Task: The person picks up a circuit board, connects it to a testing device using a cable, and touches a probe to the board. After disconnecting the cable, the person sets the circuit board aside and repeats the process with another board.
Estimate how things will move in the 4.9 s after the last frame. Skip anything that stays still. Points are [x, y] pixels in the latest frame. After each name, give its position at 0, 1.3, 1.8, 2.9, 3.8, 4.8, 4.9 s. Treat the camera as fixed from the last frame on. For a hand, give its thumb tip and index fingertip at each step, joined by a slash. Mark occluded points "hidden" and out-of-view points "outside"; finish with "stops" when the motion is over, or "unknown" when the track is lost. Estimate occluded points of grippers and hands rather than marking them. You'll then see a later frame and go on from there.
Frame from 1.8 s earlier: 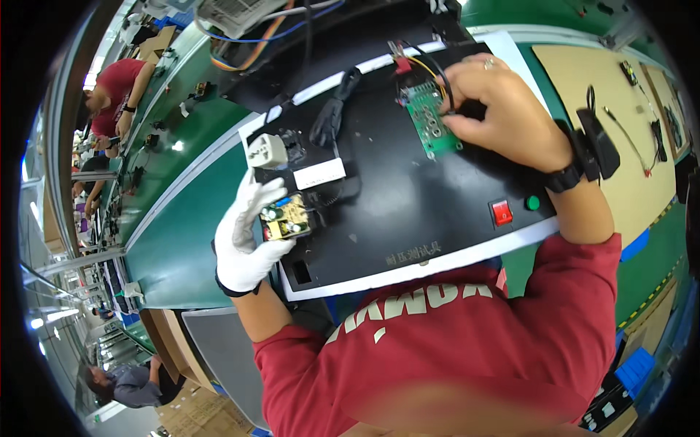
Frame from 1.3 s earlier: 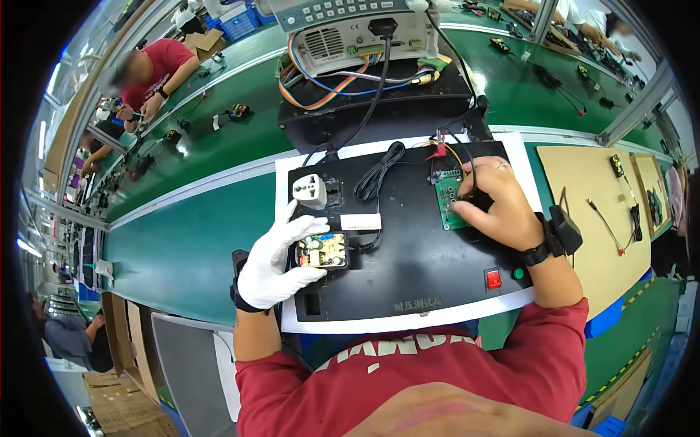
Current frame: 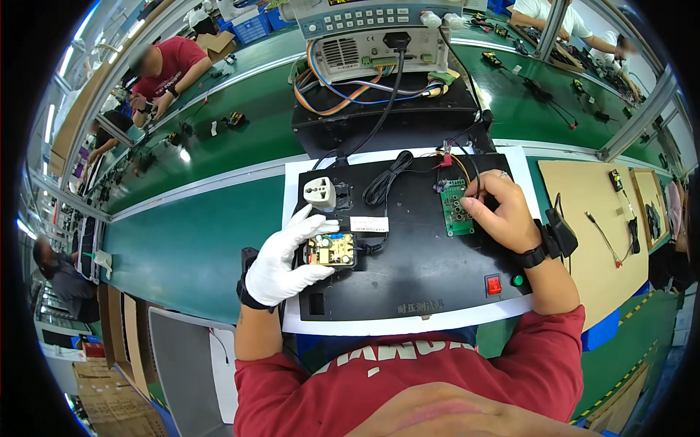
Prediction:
yellow circuit board with black cable: [330, 249] [171, 218] [218, 128] [215, 113] stops
yellow circuit board with black cable: [491, 60] [491, 60] [491, 60] [521, 101] [546, 265] [227, 157] [244, 177]
left hand: [329, 273]/[322, 219] [181, 229]/[151, 204] [230, 137]/[217, 138] [246, 112]/[243, 109] [445, 284]/[496, 237] [251, 181]/[208, 143] [262, 201]/[218, 160]
right hand: [465, 203]/[475, 197] [486, 166]/[494, 185] [494, 180]/[484, 166] [530, 114]/[553, 109] [506, 291]/[515, 238] [573, 136]/[573, 128] [547, 153]/[554, 150]

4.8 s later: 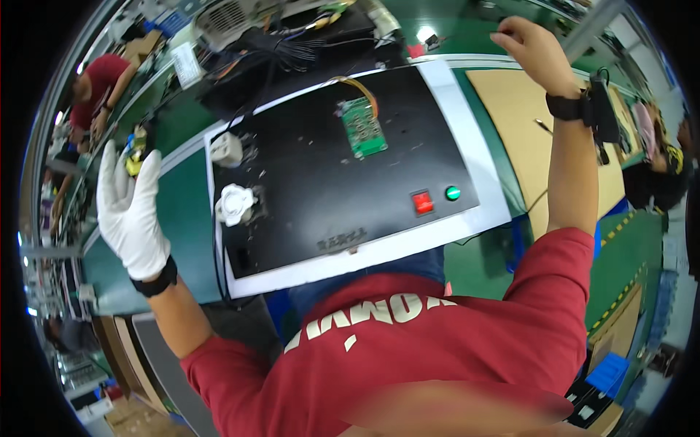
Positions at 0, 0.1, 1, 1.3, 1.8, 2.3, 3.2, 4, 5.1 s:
yellow circuit board with black cable: [136, 147] [151, 160] [219, 192] [233, 192] [228, 183] [122, 189] [131, 193] [170, 173] [73, 204]
left hand: [153, 161]/[116, 142] [166, 176]/[127, 154] [221, 207]/[195, 172] [244, 218]/[208, 171] [243, 235]/[224, 169] [258, 232]/[237, 171] [260, 234]/[240, 177] [254, 233]/[238, 179] [90, 184]/[73, 188]
right hand: [501, 37]/[501, 30] [470, 57]/[479, 53] [384, 94]/[380, 114] [393, 82]/[383, 96] [383, 103]/[393, 114] [402, 126]/[401, 122] [400, 128]/[403, 126] [393, 129]/[393, 127] outside

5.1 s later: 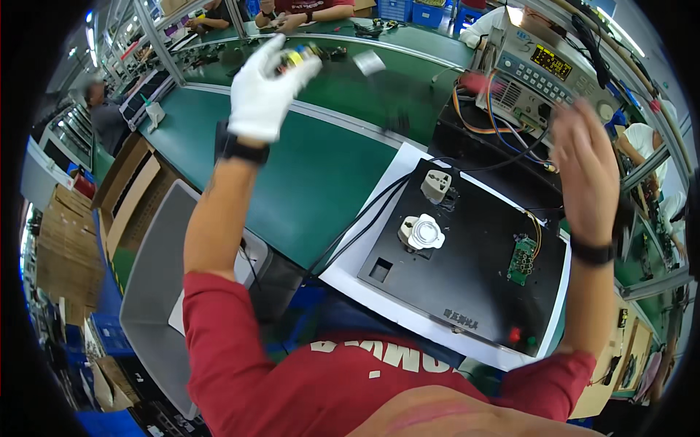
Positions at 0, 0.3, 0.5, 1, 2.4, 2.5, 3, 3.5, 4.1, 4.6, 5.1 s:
yellow circuit board with black cable: [295, 58] [334, 91] [365, 89] [413, 57] [413, 57] [413, 57] hidden hidden hidden hidden hidden
yellow circuit board with black cable: [622, 318] [622, 318] [622, 318] [622, 318] [622, 318] [622, 318] [622, 318] [620, 318] [602, 280] [521, 291] [489, 287]
left hand: [314, 65]/[283, 42] [341, 96]/[326, 91] [371, 102]/[358, 100] [422, 105]/[420, 99] [410, 101]/[416, 93] [405, 94]/[410, 83] [361, 125]/[349, 103] [301, 191]/[298, 163] [503, 243]/[520, 212] [514, 310]/[557, 262] [495, 306]/[533, 276]
right hand: [584, 132]/[572, 103] [568, 237]/[575, 203] [590, 339]/[597, 327] [587, 323]/[596, 323] [581, 309]/[584, 309] [580, 307]/[583, 307] [595, 353]/[596, 362] [618, 312]/[631, 316] [598, 300]/[615, 269] [525, 310]/[545, 274] [593, 273]/[602, 246]

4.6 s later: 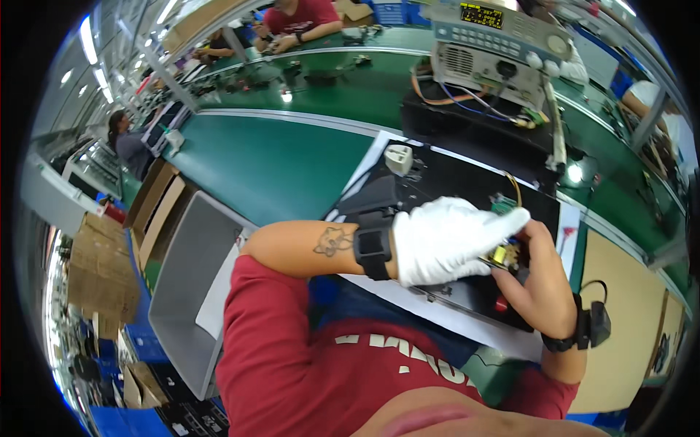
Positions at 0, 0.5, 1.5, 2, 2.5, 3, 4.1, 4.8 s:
yellow circuit board with black cable: [503, 255] [470, 253] [378, 129] [353, 161] [359, 176] [371, 193] [381, 207] [383, 205]
left hand: [484, 270]/[522, 209] [464, 268]/[502, 231] [384, 158]/[386, 98] [358, 172]/[354, 139] [358, 174]/[354, 145] [378, 208]/[369, 146] [374, 232]/[385, 173] [377, 230]/[390, 175]
right hand: [500, 270]/[515, 226] [589, 226]/[592, 192] [610, 210]/[609, 204] [553, 219]/[553, 224] [507, 225]/[506, 222] [529, 206]/[528, 209] [504, 231]/[518, 219] [506, 232]/[520, 221]

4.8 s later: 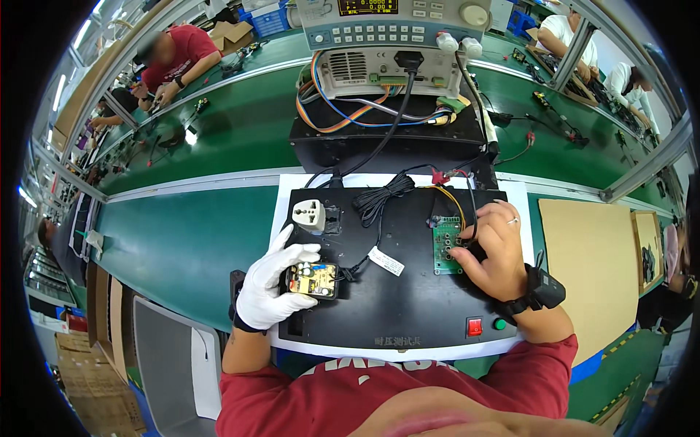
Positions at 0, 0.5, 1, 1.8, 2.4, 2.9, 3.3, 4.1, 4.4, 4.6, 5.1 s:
yellow circuit board with black cable: [313, 279] [304, 288] [299, 340] [112, 184] [274, 78] stops
yellow circuit board with black cable: [540, 99] [540, 99] [540, 99] [540, 99] [540, 99] [540, 99] [540, 99] [505, 109] [487, 107] [498, 100] [526, 342]
left hand: [318, 305]/[306, 243] [318, 304]/[306, 246] [319, 289]/[294, 238] [129, 166]/[118, 170] [300, 126]/[301, 115] [303, 125]/[301, 114] [299, 125]/[296, 115] [285, 124]/[285, 119] [292, 122]/[288, 116] [292, 123]/[286, 116] [333, 139]/[311, 92]
right hand: [456, 250]/[470, 238] [459, 247]/[469, 247] [529, 261]/[538, 263] [398, 20]/[389, 8] [546, 181]/[548, 169] [538, 130]/[539, 127] [586, 154]/[586, 149] [517, 133]/[533, 125] [519, 125]/[530, 120] [553, 134]/[561, 125] [523, 251]/[538, 206]

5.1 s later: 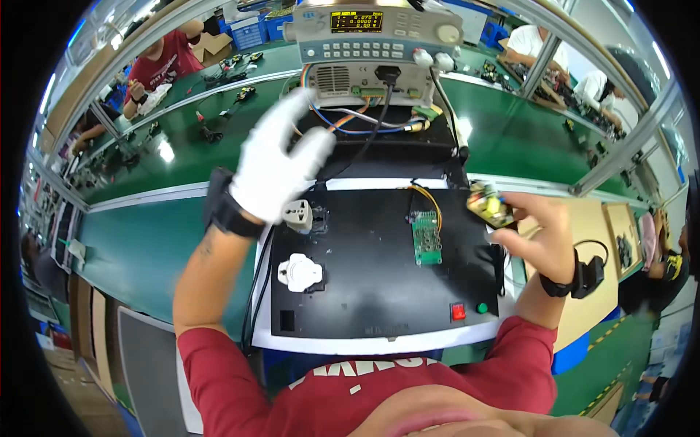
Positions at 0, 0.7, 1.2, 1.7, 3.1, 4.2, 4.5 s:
yellow circuit board with black cable: [490, 205] [459, 255] [435, 288] [193, 154] [303, 270] [272, 256] [288, 265]
right hand: [495, 236]/[505, 196] [549, 204]/[549, 213] [547, 189]/[548, 191] [531, 169]/[536, 167] [444, 205]/[437, 187] [450, 206]/[448, 194] [449, 205]/[446, 191]

